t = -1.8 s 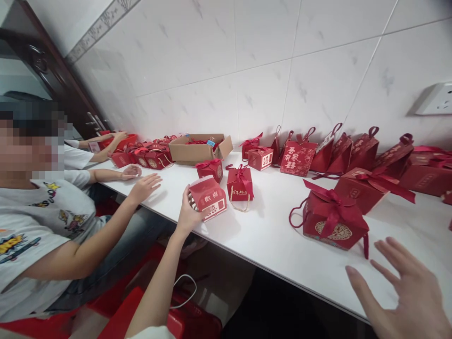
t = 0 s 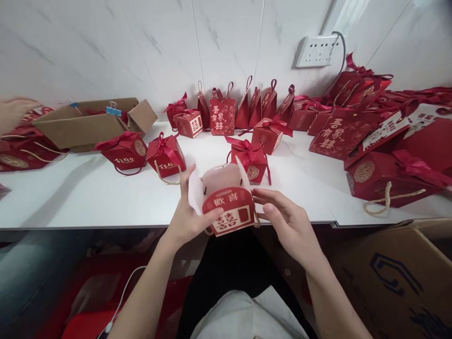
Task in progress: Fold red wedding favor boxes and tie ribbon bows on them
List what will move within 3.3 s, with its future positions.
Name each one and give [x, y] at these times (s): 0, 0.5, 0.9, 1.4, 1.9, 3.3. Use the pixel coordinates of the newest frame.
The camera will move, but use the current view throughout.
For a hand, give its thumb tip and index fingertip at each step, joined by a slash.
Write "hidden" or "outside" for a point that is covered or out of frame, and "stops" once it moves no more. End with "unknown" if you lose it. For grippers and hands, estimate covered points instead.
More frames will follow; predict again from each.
open red double-happiness box with gold rope handles: [226, 202] [233, 207] [268, 186] [257, 191] [202, 192] [265, 175]
left hand: [222, 210]/[198, 168] [218, 177]/[210, 165] [226, 186]/[225, 172] [228, 190]/[238, 178] [197, 187]/[219, 176] [251, 176]/[235, 142]
right hand: [261, 205]/[252, 193] [254, 211]/[252, 186] [287, 187]/[253, 186] [273, 187]/[248, 187] [255, 239]/[239, 200] [280, 211]/[288, 176]

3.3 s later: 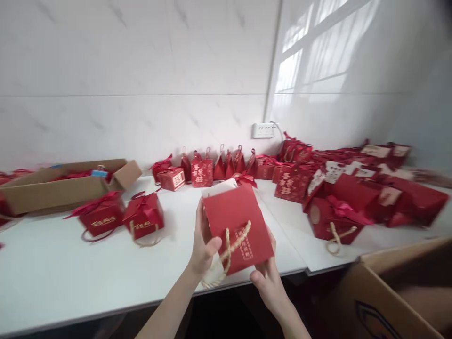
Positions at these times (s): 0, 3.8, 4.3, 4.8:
open red double-happiness box with gold rope handles: [237, 229] [170, 227] [131, 239] [136, 241]
red double-happiness box with bow and red cord handles: hidden [23, 294] [12, 293] [49, 278]
left hand: [221, 234]/[211, 200] [40, 262]/[97, 241] outside/[0, 291] [25, 283]/[42, 268]
right hand: [251, 266]/[257, 226] [174, 252]/[193, 220] [124, 263]/[160, 232] [122, 273]/[154, 236]

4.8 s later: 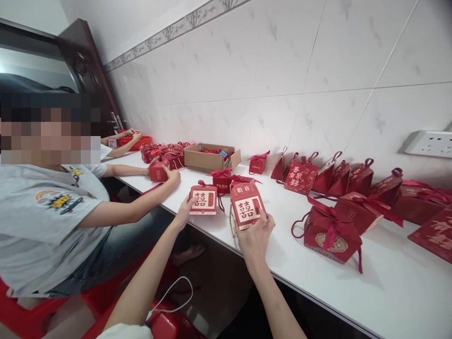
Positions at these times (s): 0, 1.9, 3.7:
open red double-happiness box with gold rope handles: [247, 204] [237, 198] [294, 229]
red double-happiness box with bow and red cord handles: [203, 200] [212, 193] [258, 204]
left hand: [199, 196]/[200, 193] [210, 183]/[214, 183] [254, 187]/[266, 200]
right hand: [236, 219]/[259, 208] [244, 194]/[251, 196] [288, 230]/[341, 225]

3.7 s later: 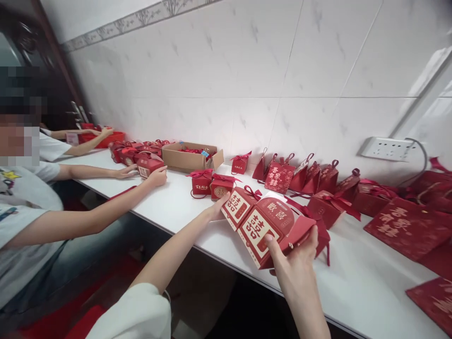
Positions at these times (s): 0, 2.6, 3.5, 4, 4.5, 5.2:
red favor box with bow, gold medallion and red cord handles: [318, 233] [318, 233] [318, 233] [318, 233] [318, 233] [319, 210]
open red double-happiness box with gold rope handles: [272, 231] [298, 284] [215, 221] [160, 184] [127, 174] [127, 174]
left hand: [235, 189]/[246, 202] [263, 263]/[264, 231] [210, 222]/[186, 200] [177, 190]/[143, 181] [220, 238]/[215, 224] [297, 228]/[287, 196]

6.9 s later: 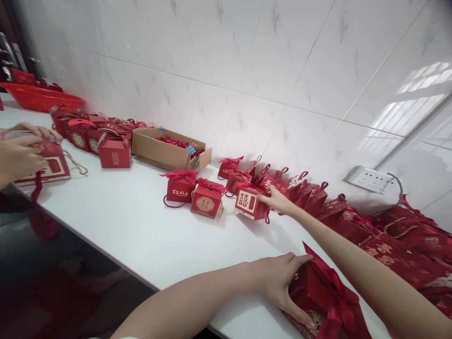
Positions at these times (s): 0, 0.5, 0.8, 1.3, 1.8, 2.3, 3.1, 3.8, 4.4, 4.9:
red favor box with bow, gold medallion and red cord handles: [327, 303] [304, 269] [293, 253] [308, 296] [295, 269] [297, 262] [298, 255] stops
right hand: [255, 200]/[257, 195] [300, 208]/[296, 213] [308, 231]/[309, 250] [325, 246]/[312, 240] [319, 265]/[306, 245] [308, 247]/[325, 269] [312, 235]/[316, 253] [297, 252]/[309, 242] [296, 255]/[292, 259] [323, 238]/[315, 234]

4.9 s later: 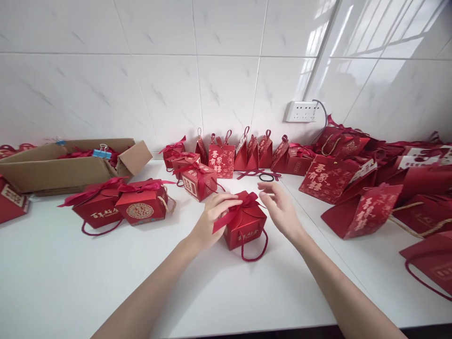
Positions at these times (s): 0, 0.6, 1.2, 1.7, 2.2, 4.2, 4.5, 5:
red favor box with bow, gold medallion and red cord handles: [244, 221] [246, 224] [245, 224] [239, 224] [239, 224] [90, 260] stops
large red favor box with gold lettering and bow: hidden hidden hidden [409, 292] [409, 292] [409, 292] [425, 282] [409, 273]
left hand: [231, 211]/[244, 203] [236, 215]/[246, 208] [237, 215]/[246, 205] [221, 196]/[216, 205] [228, 202]/[218, 212] [223, 208]/[222, 213] [223, 210]/[221, 219] [222, 211]/[222, 220]
right hand: [262, 192]/[257, 191] [252, 195]/[249, 198] [260, 206]/[252, 197] [245, 195]/[254, 207] [248, 194]/[255, 206] [257, 221]/[255, 212] [380, 265]/[411, 250] [374, 262]/[428, 264]

